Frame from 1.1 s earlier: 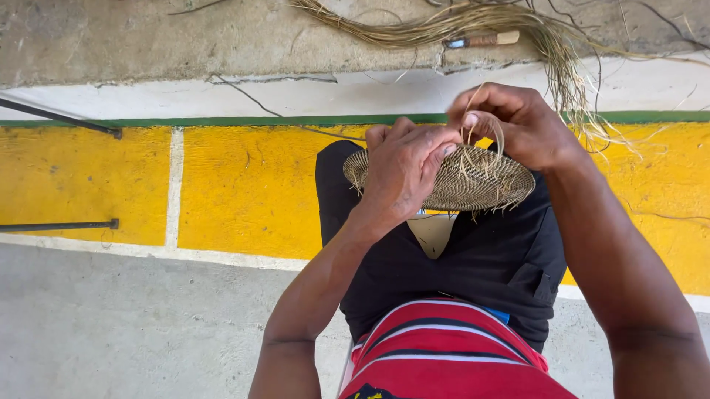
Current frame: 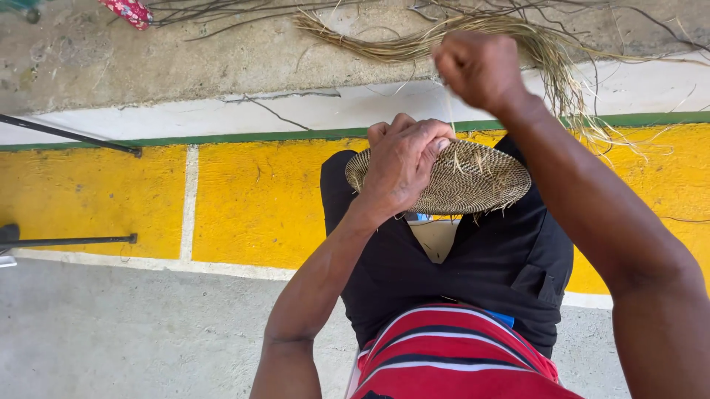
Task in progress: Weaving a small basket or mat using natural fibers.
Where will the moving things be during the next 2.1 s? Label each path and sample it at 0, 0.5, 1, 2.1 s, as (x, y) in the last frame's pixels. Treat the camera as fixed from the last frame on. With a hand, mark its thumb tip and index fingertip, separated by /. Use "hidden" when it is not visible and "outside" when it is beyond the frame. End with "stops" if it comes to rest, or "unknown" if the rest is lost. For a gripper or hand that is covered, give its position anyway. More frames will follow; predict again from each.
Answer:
pale weaving fiber strand: (450, 111) (469, 94) (470, 109) (485, 213)
left hand: (447, 139)/(454, 135) (448, 132)/(463, 122) (444, 139)/(464, 123) (435, 180)/(462, 156)
right hand: (446, 43)/(456, 65) (496, 115)/(528, 88) (476, 137)/(486, 137) (464, 162)/(450, 155)

